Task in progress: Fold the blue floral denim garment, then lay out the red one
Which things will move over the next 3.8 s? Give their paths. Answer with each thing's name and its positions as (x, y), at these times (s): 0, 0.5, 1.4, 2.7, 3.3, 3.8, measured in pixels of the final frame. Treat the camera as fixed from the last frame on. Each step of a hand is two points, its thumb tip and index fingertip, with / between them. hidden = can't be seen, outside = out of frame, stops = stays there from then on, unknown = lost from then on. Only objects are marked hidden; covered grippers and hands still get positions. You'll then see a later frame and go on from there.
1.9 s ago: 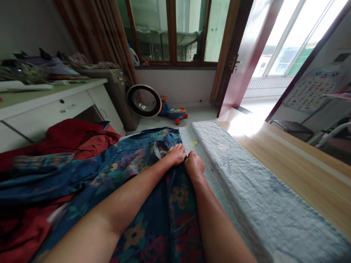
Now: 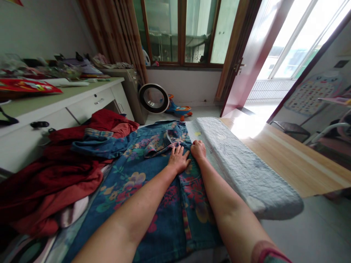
blue floral denim garment: (160, 179) (156, 177) (151, 181) (152, 181) (149, 180) (154, 180)
left hand: (191, 159)/(189, 151) (192, 201)/(194, 183) (187, 214)/(193, 198) (184, 224)/(191, 210) (194, 217)/(195, 196) (163, 164)/(167, 157)
right hand: (194, 145)/(193, 145) (191, 149)/(192, 143) (204, 203)/(202, 187) (227, 236)/(214, 214) (209, 216)/(203, 203) (184, 160)/(178, 153)

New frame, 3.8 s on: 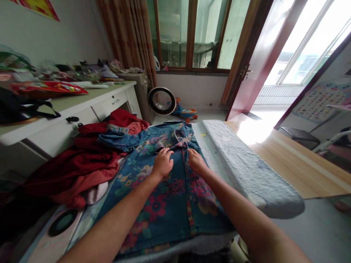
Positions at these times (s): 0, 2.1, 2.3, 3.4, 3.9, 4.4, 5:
blue floral denim garment: (163, 174) (163, 168) stops
right hand: (190, 157)/(185, 151) (185, 145)/(184, 147) (186, 146)/(184, 147) (183, 146)/(183, 146) (186, 147)/(184, 146) (181, 148)/(182, 146) (181, 147)/(179, 144)

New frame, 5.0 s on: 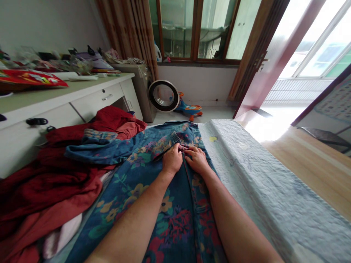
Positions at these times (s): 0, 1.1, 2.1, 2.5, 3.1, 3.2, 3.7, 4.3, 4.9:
left hand: (179, 152)/(180, 145) (158, 144)/(158, 137) (164, 140)/(162, 134) (179, 149)/(182, 144) (178, 152)/(176, 148) (178, 152)/(176, 147) (174, 149)/(175, 144) (194, 161)/(195, 158) (199, 197)/(197, 160)
right hand: (185, 157)/(183, 151) (184, 157)/(182, 146) (183, 157)/(180, 149) (200, 140)/(195, 139) (199, 148)/(197, 141) (200, 148)/(198, 143) (196, 150)/(194, 152) (197, 149)/(195, 152) (207, 149)/(204, 149)

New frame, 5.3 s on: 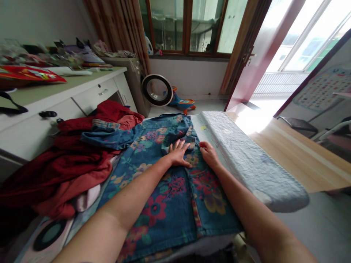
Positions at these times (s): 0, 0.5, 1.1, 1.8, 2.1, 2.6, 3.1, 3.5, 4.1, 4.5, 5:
blue floral denim garment: (163, 167) (159, 170) (156, 174) (156, 170) (156, 173) (156, 175) (156, 174) (160, 170) (158, 172) (155, 173) (154, 172)
left hand: (191, 168)/(190, 145) (193, 186)/(195, 185) (189, 192)/(193, 180) (192, 186)/(196, 186) (189, 188)/(195, 186) (199, 212)/(201, 194) (197, 214)/(200, 196) (177, 170)/(176, 165) (172, 155)/(176, 157) (176, 161)/(179, 159) (183, 178)/(176, 162)
right hand: (201, 148)/(199, 145) (199, 191)/(197, 177) (201, 202)/(197, 185) (192, 214)/(198, 215) (201, 219)/(196, 212) (211, 208)/(210, 188) (214, 196)/(209, 190) (194, 143)/(195, 137) (193, 146)/(191, 145) (197, 180)/(198, 166) (215, 182)/(212, 177)

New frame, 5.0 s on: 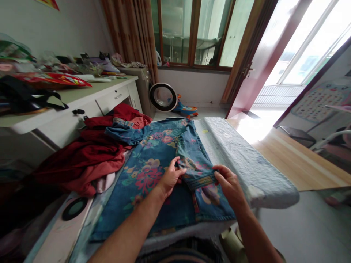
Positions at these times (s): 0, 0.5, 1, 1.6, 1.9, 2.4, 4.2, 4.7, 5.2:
left hand: (187, 170)/(180, 158) (187, 163)/(185, 153) (177, 158)/(179, 152) (182, 145)/(181, 141) (182, 148)/(182, 140) (182, 145)/(184, 141) (181, 142)/(179, 136) (182, 139)/(182, 134) (178, 142)/(179, 135)
right hand: (214, 173)/(212, 170) (217, 174)/(214, 171) (218, 165)/(217, 164) (194, 129)/(194, 126) (193, 126)/(194, 122) (192, 129)/(191, 124) (189, 129)/(186, 124) stops

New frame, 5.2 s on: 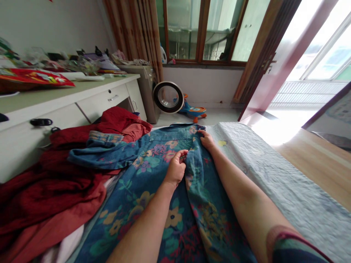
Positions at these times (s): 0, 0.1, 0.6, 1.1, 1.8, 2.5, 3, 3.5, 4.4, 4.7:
left hand: (187, 163)/(188, 152) (188, 163)/(190, 151) (186, 160)/(191, 153) (182, 169)/(187, 162) (192, 164)/(191, 160) (185, 165)/(189, 162) (209, 179)/(203, 163) (209, 181)/(202, 163) stops
right hand: (200, 139)/(197, 131) (200, 138)/(196, 131) (200, 139)/(196, 133) (201, 139)/(197, 132) (201, 138)/(197, 132) (200, 138)/(197, 132) (203, 137)/(201, 131) (199, 136)/(196, 132) (207, 166)/(205, 156) (222, 213)/(215, 191)

